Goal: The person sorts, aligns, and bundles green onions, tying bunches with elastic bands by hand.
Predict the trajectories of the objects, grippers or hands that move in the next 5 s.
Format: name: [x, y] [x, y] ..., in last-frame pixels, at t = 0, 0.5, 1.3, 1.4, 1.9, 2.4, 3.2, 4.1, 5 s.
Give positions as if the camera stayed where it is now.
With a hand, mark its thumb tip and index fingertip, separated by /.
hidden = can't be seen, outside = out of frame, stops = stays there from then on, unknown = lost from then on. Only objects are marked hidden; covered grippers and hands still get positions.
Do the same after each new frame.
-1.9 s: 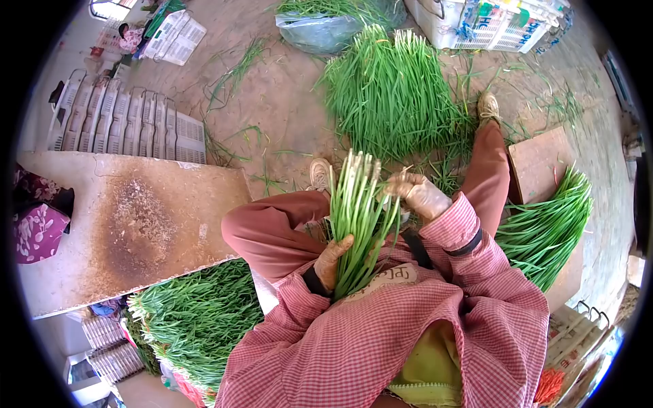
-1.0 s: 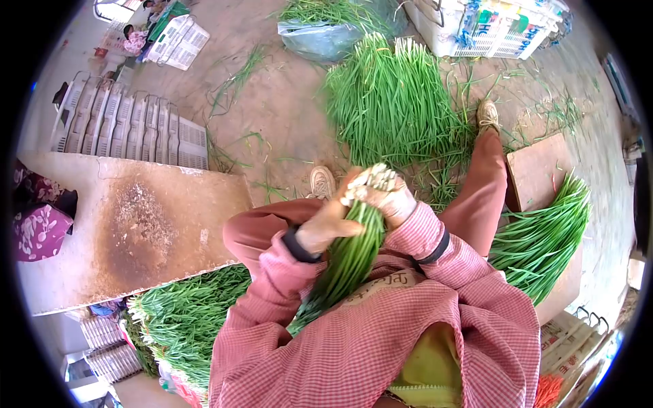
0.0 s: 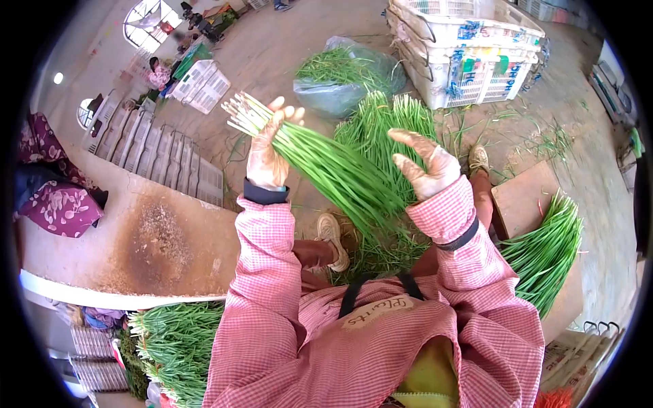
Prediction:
small bunch of green onions: [318, 161] [340, 207] [359, 229] [354, 231] [356, 225] [362, 221] [362, 223] [381, 208] [443, 178]
left hand: [278, 118]/[281, 102] [301, 154]/[311, 137] [348, 190]/[357, 186] [341, 191]/[348, 187] [350, 191]/[358, 165] [329, 155]/[321, 131] [365, 192]/[376, 174] [381, 162]/[391, 139] [421, 144]/[412, 146]
right hand: [396, 165]/[396, 131] [396, 182]/[390, 182] [404, 131]/[397, 133] [440, 126]/[438, 126] [373, 204]/[360, 201] [359, 244]/[369, 220] [384, 227]/[378, 218] [370, 231]/[363, 217] [430, 206]/[429, 184]

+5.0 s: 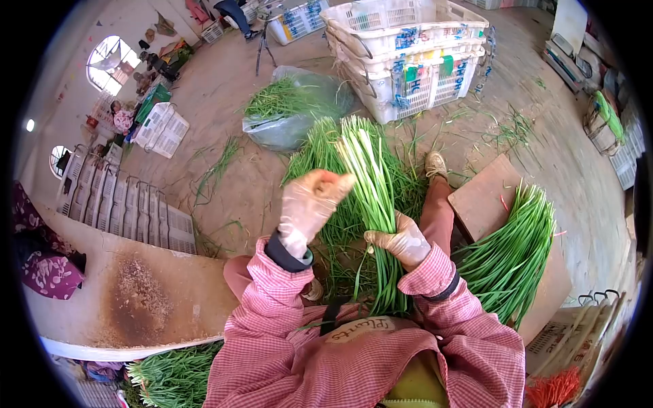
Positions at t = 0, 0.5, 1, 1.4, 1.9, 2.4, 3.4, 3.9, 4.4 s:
small bunch of green onions: [377, 209] [378, 213] [373, 214] [382, 214] [571, 219] [528, 240] hidden hidden hidden
large bundle of green onions: [513, 253] [513, 253] [513, 253] [513, 253] [513, 253] [497, 256] [505, 251] [508, 247] [508, 247]
red tie band: [559, 234] [559, 234] [559, 234] [559, 234] [559, 234] [559, 234] [559, 234] [550, 195] [571, 210]
left hand: [346, 182]/[340, 184] [323, 185]/[321, 188] [338, 193]/[339, 194] [316, 172]/[305, 141] [402, 158]/[387, 132] [539, 220]/[510, 198] [532, 236]/[509, 204] [502, 197]/[489, 197] [498, 196]/[496, 198]
right hand: [367, 239]/[366, 216] [374, 246]/[368, 227] [368, 243]/[361, 225] [377, 245]/[369, 227] [562, 258]/[549, 225] [525, 233]/[542, 232] [548, 233]/[552, 237] [552, 234]/[550, 234] [555, 240]/[553, 238]

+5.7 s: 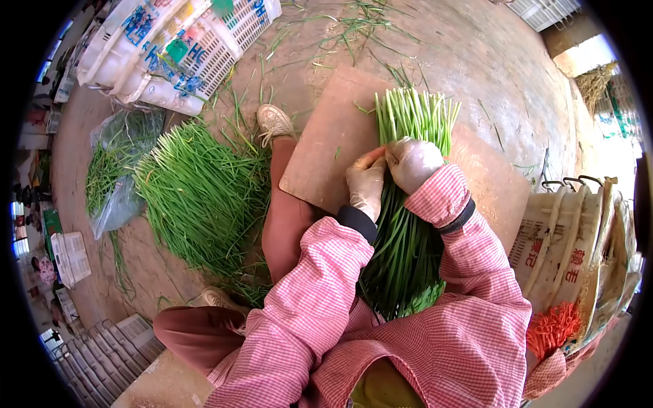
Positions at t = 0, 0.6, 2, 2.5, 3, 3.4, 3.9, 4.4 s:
large bundle of green onions: [406, 209] [401, 211] [409, 214] [398, 209] [404, 214] [507, 263] [486, 248] [387, 167]
red tie band: [390, 153] [390, 154] [434, 197] [414, 228] [431, 192] [398, 303] [342, 262] [297, 215]
left hand: [384, 154]/[387, 148] [377, 143]/[382, 147] [401, 171]/[397, 166] [455, 182]/[453, 177] [415, 161]/[403, 145] [434, 213]/[487, 214] [435, 229]/[499, 237] [382, 272]/[379, 248]
right hand: [393, 158]/[393, 157] [394, 159]/[393, 156] [404, 188]/[421, 170] [420, 189]/[422, 174] [439, 180]/[428, 183] [469, 196]/[470, 208] [423, 204]/[432, 200] [354, 175]/[352, 164]

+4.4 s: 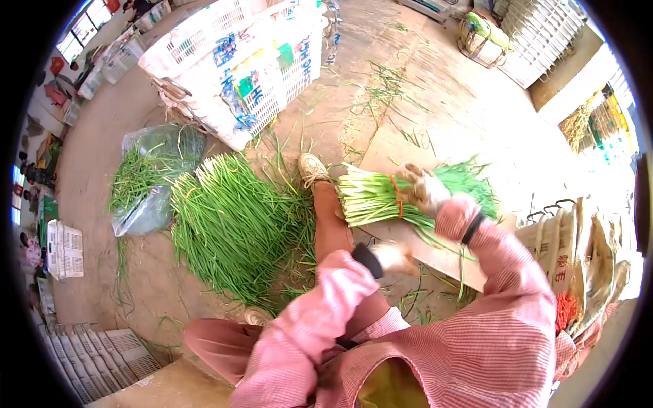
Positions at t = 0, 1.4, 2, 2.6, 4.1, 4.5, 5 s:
large bundle of green onions: [420, 196] [435, 194] [465, 177] [490, 256] outside outside outside
red tie band: [398, 198] [397, 193] [419, 219] [458, 171] outside outside outside
left hand: [418, 268]/[414, 255] [397, 225]/[387, 203] [434, 234]/[424, 198] [440, 259]/[470, 177] outside outside outside
right hand: [403, 197]/[401, 192] [406, 146]/[402, 147] [439, 214]/[439, 197] [470, 192]/[474, 166] outside/[188, 395] outside [208, 327]/[196, 310]

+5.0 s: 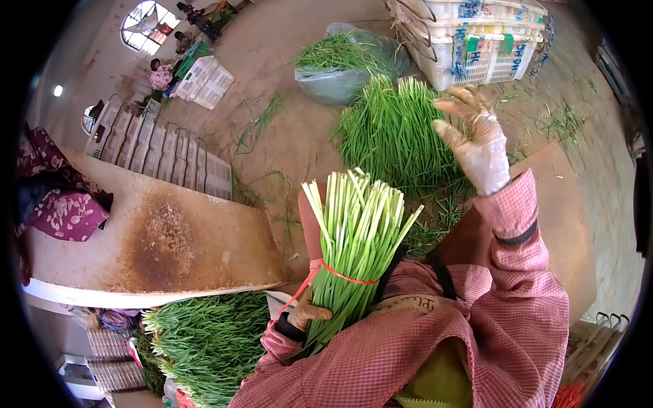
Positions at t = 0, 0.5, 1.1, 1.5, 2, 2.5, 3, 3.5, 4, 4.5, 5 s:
large bundle of green onions: [349, 267] [361, 264] [352, 267] [322, 248] [329, 248] [326, 260] [348, 262] [319, 243] [323, 226] [325, 252] [217, 122]
red tie band: [349, 279] [358, 280] [349, 276] [317, 230] [322, 233] [307, 260] [353, 252] [274, 212] [327, 229] [323, 244] [171, 53]
left hand: [332, 320]/[334, 272] [347, 321]/[345, 263] [340, 319]/[336, 269] [333, 277]/[317, 242] [334, 266]/[318, 240] [324, 265]/[312, 227] [357, 263]/[336, 223] [332, 248]/[309, 225] [332, 218]/[311, 206] [325, 242]/[337, 209] [145, 66]/[160, 54]
right hand: [438, 125]/[442, 107] [473, 72]/[467, 74] [474, 76]/[474, 70] [347, 229]/[342, 215] [336, 239]/[340, 236] [291, 229]/[292, 225] [360, 247]/[340, 234] [277, 219]/[276, 222] [352, 241]/[350, 218] [362, 33]/[348, 29] [274, 160]/[277, 112]

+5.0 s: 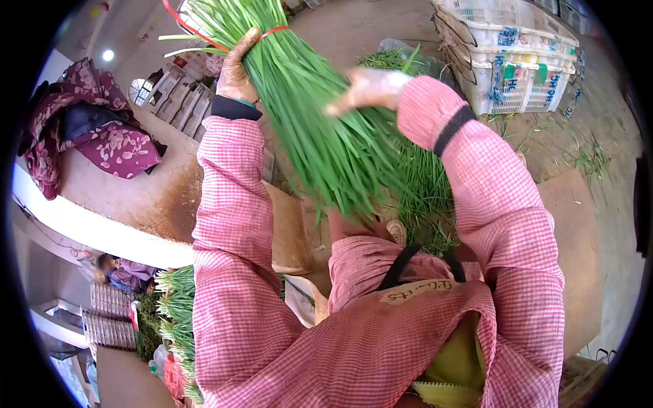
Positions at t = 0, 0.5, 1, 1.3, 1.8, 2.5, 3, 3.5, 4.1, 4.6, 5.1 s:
large bundle of green onions: [296, 92] [300, 102] [304, 100] [356, 91] [390, 166] [315, 210] [153, 347] [211, 384] hidden hidden hidden
red tie band: [269, 33] [265, 56] [271, 75] [371, 60] [382, 138] [294, 177] [123, 338] [183, 367] hidden hidden hidden
left hand: [249, 36]/[259, 31] [245, 59]/[267, 53] [263, 77]/[275, 73] [336, 56]/[326, 38] [392, 170]/[375, 135] [302, 245]/[273, 179] [168, 356]/[149, 345] [221, 367]/[219, 374] [331, 259]/[319, 234] [446, 181]/[453, 159] [426, 176]/[430, 158]
right hand: [337, 127]/[341, 96] [391, 106]/[383, 79] [418, 147]/[426, 118] [349, 97]/[364, 64] [394, 90]/[384, 88] [357, 230]/[349, 162] [186, 321]/[149, 268] [366, 159]/[344, 137] [537, 311]/[540, 308] [528, 401]/[525, 400] [572, 278]/[569, 272]

